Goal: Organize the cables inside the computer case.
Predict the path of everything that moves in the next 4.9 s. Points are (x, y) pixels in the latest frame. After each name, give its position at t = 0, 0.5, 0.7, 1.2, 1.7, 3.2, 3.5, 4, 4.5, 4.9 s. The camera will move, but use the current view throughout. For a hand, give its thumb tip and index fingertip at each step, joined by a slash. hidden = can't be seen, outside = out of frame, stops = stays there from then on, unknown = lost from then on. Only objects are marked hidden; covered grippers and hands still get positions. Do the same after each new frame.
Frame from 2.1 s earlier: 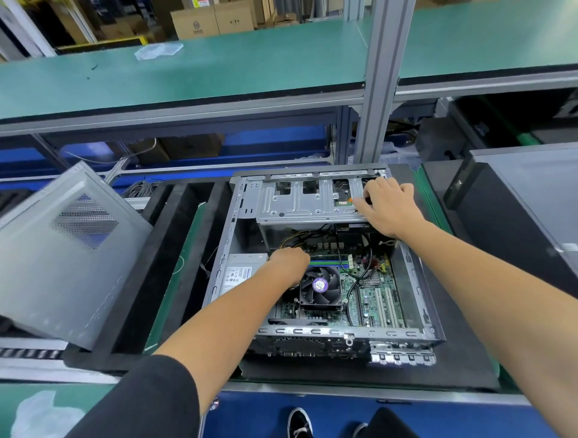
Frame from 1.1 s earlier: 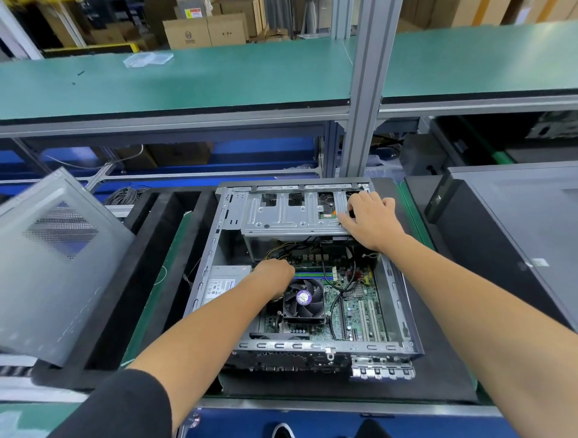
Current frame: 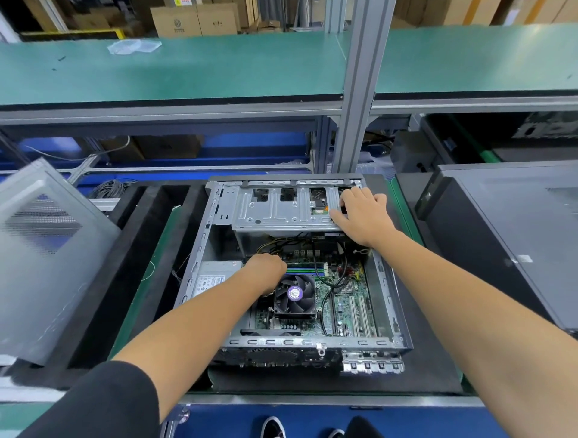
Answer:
yellow and black power cable bundle: (268, 245) (268, 245) (268, 244) (287, 243) (265, 249) (268, 255) (271, 250) (269, 253) stops
left hand: (263, 272)/(271, 270) (262, 274)/(270, 271) (261, 273)/(270, 271) (264, 255)/(272, 254) (323, 275)/(325, 267) (259, 255)/(256, 266) (260, 251)/(257, 262) (251, 251)/(257, 248) (245, 263)/(248, 264) (269, 243)/(265, 240)

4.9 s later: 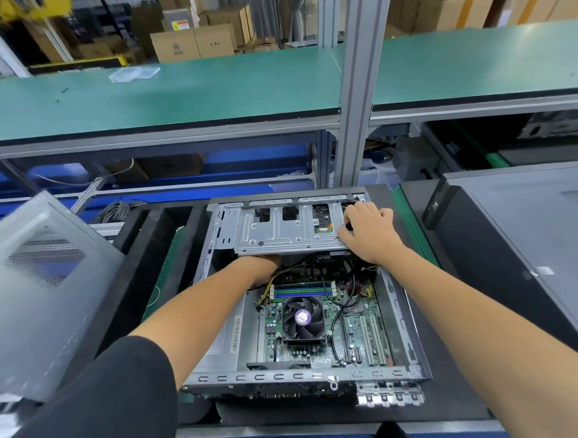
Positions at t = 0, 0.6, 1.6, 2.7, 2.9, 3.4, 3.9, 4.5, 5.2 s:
yellow and black power cable bundle: (275, 275) (275, 277) (276, 276) (278, 274) (282, 274) (269, 268) (255, 275) (280, 269) (267, 273)
left hand: (273, 264)/(269, 260) (273, 267)/(272, 264) (265, 268)/(272, 261) (269, 284)/(266, 279) (282, 282)/(271, 278) (265, 265)/(256, 270) (238, 271)/(251, 260) (265, 272)/(277, 274) (250, 278)/(253, 282)

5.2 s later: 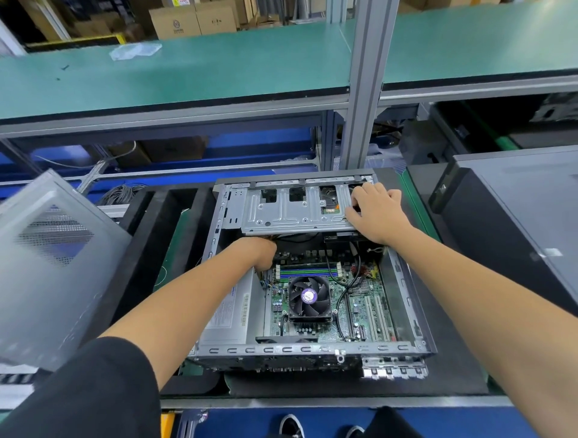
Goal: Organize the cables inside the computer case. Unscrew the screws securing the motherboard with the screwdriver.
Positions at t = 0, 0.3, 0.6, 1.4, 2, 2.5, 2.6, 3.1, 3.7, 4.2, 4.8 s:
long screwdriver with orange and black handle: hidden hidden hidden (410, 245) (410, 245) (410, 245) (410, 245) (409, 237) (443, 174) (381, 81) (249, 96)
left hand: (256, 257)/(260, 262) (256, 259)/(263, 263) (267, 254)/(266, 261) (384, 221)/(387, 224) (412, 230)/(409, 231) (404, 232)/(404, 235) (403, 233)/(401, 237) (402, 242)/(400, 246) (433, 209)/(430, 214) (376, 138)/(385, 150) (245, 172)/(264, 176)
right hand: (351, 203)/(358, 204) (351, 203)/(358, 204) (351, 203)/(358, 204) (395, 200)/(394, 201) (428, 234)/(423, 234) (417, 234)/(421, 237) (417, 233)/(424, 236) (396, 227)/(406, 228) (421, 158)/(421, 159) (368, 46)/(372, 62) (240, 63)/(250, 70)

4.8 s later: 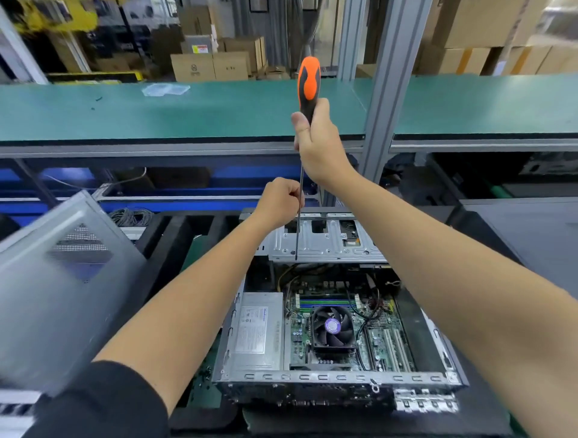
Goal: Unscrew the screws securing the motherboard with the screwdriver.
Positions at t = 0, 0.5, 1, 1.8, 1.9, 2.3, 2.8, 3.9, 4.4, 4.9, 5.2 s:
yellow and black power cable bundle: (283, 275) (283, 275) (283, 275) (293, 279) (293, 278) (288, 274) (289, 272) (300, 275) stops
long screwdriver with orange and black handle: (304, 140) (299, 141) (289, 182) (296, 209) (298, 208) (301, 206) (300, 207) (303, 147) (296, 221) (303, 232) (307, 234)
left hand: (283, 203)/(301, 208) (297, 216)/(300, 225) (290, 241)/(290, 245) (279, 285)/(287, 291) (277, 285)/(284, 288) (276, 292)/(284, 283) (276, 294)/(290, 281) (290, 271)/(287, 279) (300, 285)/(292, 294) (287, 310)/(293, 321) (298, 316)/(290, 325)
right hand: (298, 113)/(303, 119) (292, 115)/(298, 118) (276, 170)/(286, 169) (287, 199)/(298, 196) (289, 199)/(300, 197) (292, 196)/(302, 193) (290, 197)/(300, 193) (284, 115)/(301, 121) (283, 198)/(296, 200) (287, 211)/(298, 212) (290, 213)/(301, 213)

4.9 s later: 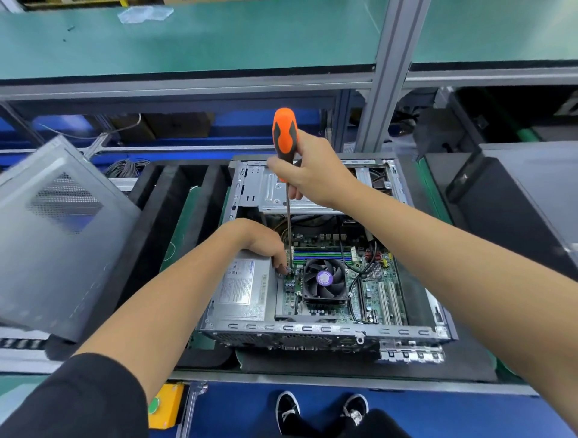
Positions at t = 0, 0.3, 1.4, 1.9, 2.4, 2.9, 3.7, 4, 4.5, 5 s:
long screwdriver with orange and black handle: (286, 181) (290, 183) (280, 186) stops
left hand: (276, 264)/(283, 274) (287, 269)/(279, 278) (287, 246)/(283, 250) (285, 246)/(284, 250) (286, 247)/(285, 250) (289, 244)/(287, 248) (288, 245)/(281, 248) stops
right hand: (270, 157)/(283, 158) (273, 158)/(288, 159) (263, 160)/(276, 161) (261, 159)/(274, 158) (258, 159)/(272, 158) (259, 158)/(273, 158) (260, 174)/(270, 169) stops

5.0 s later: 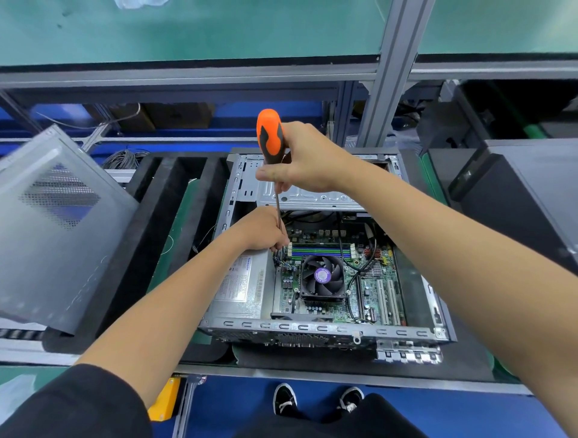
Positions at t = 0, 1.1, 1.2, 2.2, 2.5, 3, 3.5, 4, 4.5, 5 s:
left hand: (283, 239)/(281, 243) (281, 241)/(281, 244) (281, 241)/(280, 245) (290, 238)/(283, 243) (291, 237)/(285, 244) (289, 240)/(281, 246) (290, 231)/(279, 241) (288, 220)/(288, 229) (291, 222)/(284, 232) (296, 221)/(278, 234)
right hand: (255, 168)/(272, 162) (255, 171)/(272, 165) (256, 171)/(272, 165) (262, 169)/(277, 163) (261, 170)/(278, 161) (247, 159)/(272, 156) (257, 146)/(281, 146) (239, 135)/(283, 137) (256, 144)/(274, 145) (252, 133)/(287, 139)

